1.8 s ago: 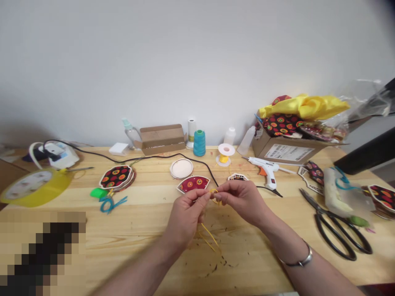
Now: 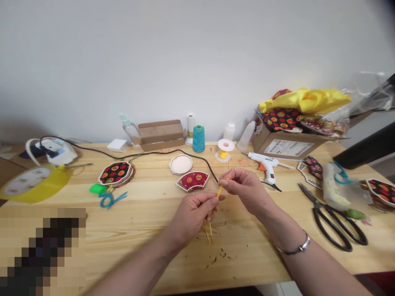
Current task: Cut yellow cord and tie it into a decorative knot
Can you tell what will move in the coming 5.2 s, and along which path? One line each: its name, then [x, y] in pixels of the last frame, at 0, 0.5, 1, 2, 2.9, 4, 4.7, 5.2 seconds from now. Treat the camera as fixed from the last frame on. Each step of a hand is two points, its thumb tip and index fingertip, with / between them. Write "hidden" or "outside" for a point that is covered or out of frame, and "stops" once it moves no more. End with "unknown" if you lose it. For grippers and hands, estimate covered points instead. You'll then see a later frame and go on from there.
yellow cord: [212, 212] [216, 188] [217, 193] [230, 176] [210, 235] [208, 242] [206, 246] [202, 251]
left hand: [218, 197]/[224, 203] [214, 195]/[220, 203] [217, 197]/[221, 210] [216, 194]/[224, 210] [213, 208]/[223, 211] [213, 210]/[221, 211] [219, 215]/[219, 223] [218, 214]/[214, 226]
right hand: [220, 182]/[225, 185] [223, 173]/[219, 185] [216, 194]/[219, 199] [234, 172]/[239, 177] [229, 269]/[211, 272] [220, 278]/[212, 284] [222, 215]/[211, 210] [212, 206]/[213, 216]

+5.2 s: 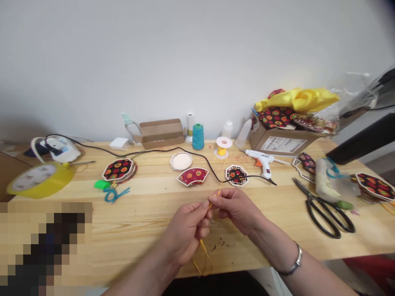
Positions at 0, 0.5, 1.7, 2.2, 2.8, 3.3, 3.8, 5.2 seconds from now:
yellow cord: [202, 236] [198, 235] [194, 233] [194, 232] [190, 215] stops
large black scissors: [318, 206] [318, 206] [318, 209] [292, 229] [232, 187] [235, 185] stops
left hand: [216, 203]/[213, 215] [209, 199]/[212, 201] [204, 196]/[207, 197] [204, 195]/[207, 197] [205, 185]/[208, 188] [201, 185]/[204, 188] [205, 189]/[209, 194] [202, 187]/[206, 191]
right hand: [210, 197]/[211, 206] [270, 191]/[268, 188] [332, 217]/[329, 207] [288, 232]/[261, 213] [228, 177]/[223, 206] [230, 180]/[224, 204] [230, 183]/[226, 203] [230, 185]/[228, 201]

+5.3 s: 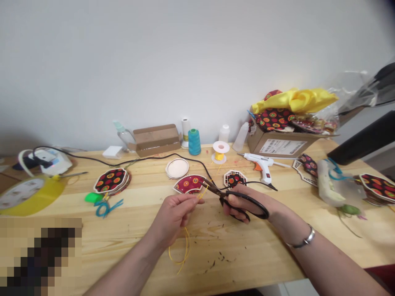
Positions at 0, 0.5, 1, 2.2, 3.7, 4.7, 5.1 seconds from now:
yellow cord: [186, 229] [186, 229] [185, 225] [186, 218] [185, 224] [201, 213] [201, 220]
large black scissors: [233, 199] [232, 199] [231, 199] [223, 213] [270, 223] [285, 213] [285, 213]
left hand: [199, 197]/[204, 202] [199, 197]/[203, 201] [191, 192]/[196, 193] [192, 195]/[197, 190] [192, 189]/[196, 192] [208, 186]/[211, 193] [211, 191]/[211, 199]
right hand: [228, 197]/[227, 213] [226, 199]/[231, 214] [239, 197]/[229, 217] [226, 196]/[220, 231] [284, 221]/[275, 221] [209, 187]/[204, 185] [208, 187]/[212, 193]

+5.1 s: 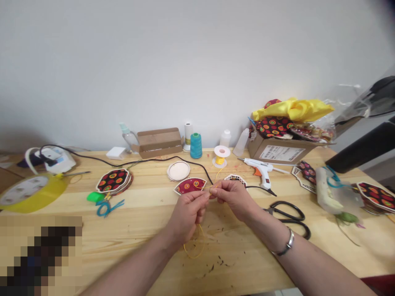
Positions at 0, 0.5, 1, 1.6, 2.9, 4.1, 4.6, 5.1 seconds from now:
left hand: [212, 193]/[211, 202] [213, 195]/[214, 200] [212, 198]/[212, 198] [209, 192]/[207, 194] [214, 196]/[212, 200] [209, 191]/[210, 194] [210, 191]/[210, 197] [210, 193]/[211, 198]
right hand: [209, 189]/[213, 196] [210, 190]/[215, 198] [210, 191]/[215, 197] [213, 186]/[216, 188] [215, 189]/[212, 194] [211, 191]/[211, 192] [212, 192]/[211, 194] [213, 192]/[213, 196]

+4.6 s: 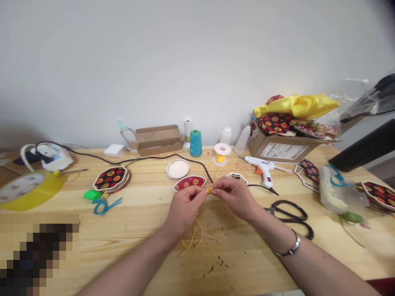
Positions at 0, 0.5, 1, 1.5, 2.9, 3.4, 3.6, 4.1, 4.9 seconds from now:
left hand: [209, 190]/[210, 196] [210, 191]/[211, 196] [210, 192]/[211, 192] [207, 187]/[205, 191] [208, 188]/[206, 194] [207, 187]/[201, 195] [207, 187]/[204, 193] [209, 188]/[205, 195] [211, 190]/[210, 193]
right hand: [211, 191]/[211, 193] [213, 190]/[213, 195] [212, 190]/[212, 196] [212, 189]/[211, 191] [212, 191]/[210, 194] [218, 186]/[211, 184] [214, 190]/[208, 191] [214, 191]/[209, 195] [213, 191]/[211, 193]

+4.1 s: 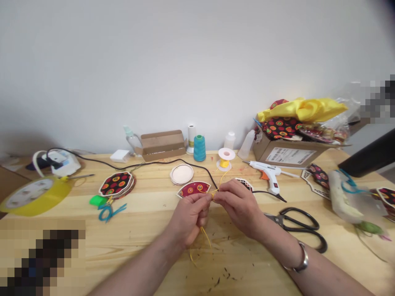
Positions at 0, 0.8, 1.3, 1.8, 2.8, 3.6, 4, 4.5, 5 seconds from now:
yellow cord: [203, 226] [205, 227] [206, 227] [207, 228] [206, 227] [210, 221] [211, 213] [210, 210] [211, 205]
left hand: [214, 195]/[210, 201] [216, 196]/[215, 199] [216, 199]/[217, 200] [216, 201]/[218, 204] [216, 199]/[217, 203] [217, 204]/[221, 203] [216, 200]/[217, 200] [214, 197]/[214, 197] [214, 196]/[214, 197]
right hand: [220, 198]/[214, 201] [218, 197]/[216, 199] [215, 201]/[219, 200] [216, 204]/[220, 200] [216, 201]/[219, 199] [220, 204]/[221, 199] [219, 199]/[219, 199] [219, 195]/[220, 194] [219, 196]/[216, 198]

